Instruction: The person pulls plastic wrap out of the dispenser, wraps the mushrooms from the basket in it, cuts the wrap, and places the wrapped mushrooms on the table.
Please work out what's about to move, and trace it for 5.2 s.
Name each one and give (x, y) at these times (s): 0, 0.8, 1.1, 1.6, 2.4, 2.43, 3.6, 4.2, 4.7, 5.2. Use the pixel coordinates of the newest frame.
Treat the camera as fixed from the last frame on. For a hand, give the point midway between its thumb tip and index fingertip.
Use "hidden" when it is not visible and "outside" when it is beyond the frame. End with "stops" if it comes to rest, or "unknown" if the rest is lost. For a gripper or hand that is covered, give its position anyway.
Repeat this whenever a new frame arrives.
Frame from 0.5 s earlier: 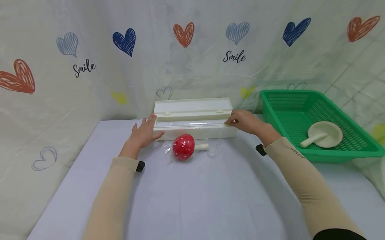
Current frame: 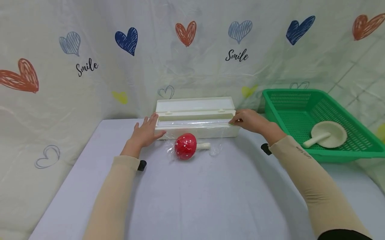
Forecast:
right hand: (238, 125) (242, 125) (238, 125) (229, 127) (234, 135) (234, 135) (236, 147) (226, 162) (217, 158) (215, 148)

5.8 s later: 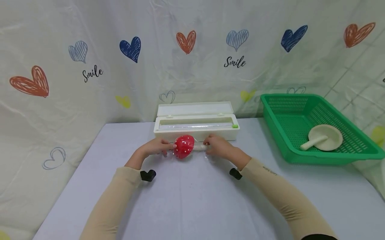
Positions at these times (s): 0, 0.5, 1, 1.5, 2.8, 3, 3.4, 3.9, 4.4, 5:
red-capped toy mushroom: (187, 147) (187, 147) (187, 145) (187, 143) (192, 140) (191, 145) (190, 148) (190, 150) (189, 152) (189, 154)
piece of clear plastic wrap: (192, 147) (192, 147) (192, 144) (193, 143) (197, 142) (196, 146) (196, 148) (195, 149) (195, 152) (194, 155)
right hand: (210, 150) (211, 150) (213, 146) (212, 146) (213, 152) (212, 154) (213, 152) (214, 152) (212, 155) (214, 159)

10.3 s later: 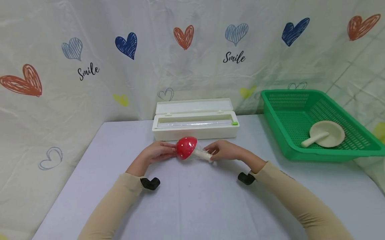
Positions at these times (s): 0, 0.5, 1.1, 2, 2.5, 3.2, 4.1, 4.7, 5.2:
red-capped toy mushroom: (189, 149) (189, 149) (190, 148) (191, 145) (186, 142) (165, 138) (122, 135) (119, 138) (119, 137)
piece of clear plastic wrap: (194, 151) (195, 152) (194, 150) (195, 149) (190, 147) (168, 144) (124, 142) stops
left hand: (181, 149) (184, 151) (183, 150) (188, 146) (183, 141) (159, 135) (116, 131) (114, 136) (112, 136)
right hand: (211, 156) (211, 157) (210, 157) (210, 157) (215, 143) (234, 120) (232, 123) stops

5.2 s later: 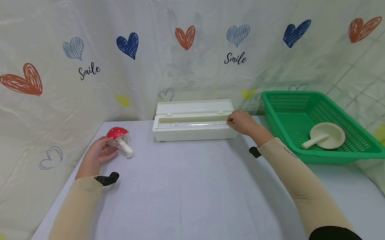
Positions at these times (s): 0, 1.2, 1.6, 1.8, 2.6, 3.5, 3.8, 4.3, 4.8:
left hand: (112, 137) (147, 113) (176, 120) (178, 121) (178, 124) (172, 121) (172, 118) (170, 116) (169, 116)
right hand: (233, 124) (233, 122) (233, 122) (233, 122) (233, 122) (233, 118) (234, 115) (235, 113) (236, 111)

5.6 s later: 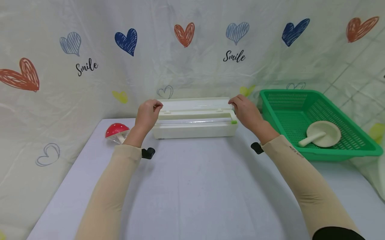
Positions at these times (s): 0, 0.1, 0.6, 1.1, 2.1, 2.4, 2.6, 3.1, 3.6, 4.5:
sheet of clear plastic wrap: (196, 113) (196, 113) (195, 110) (196, 108) (195, 106) stops
left hand: (167, 107) (166, 106) (165, 103) (164, 99) (160, 93) (159, 92) (158, 91) (157, 89) (155, 87) (152, 90)
right hand: (237, 104) (237, 103) (238, 100) (239, 96) (243, 90) (243, 88) (244, 87) (246, 84) (249, 83) (254, 84)

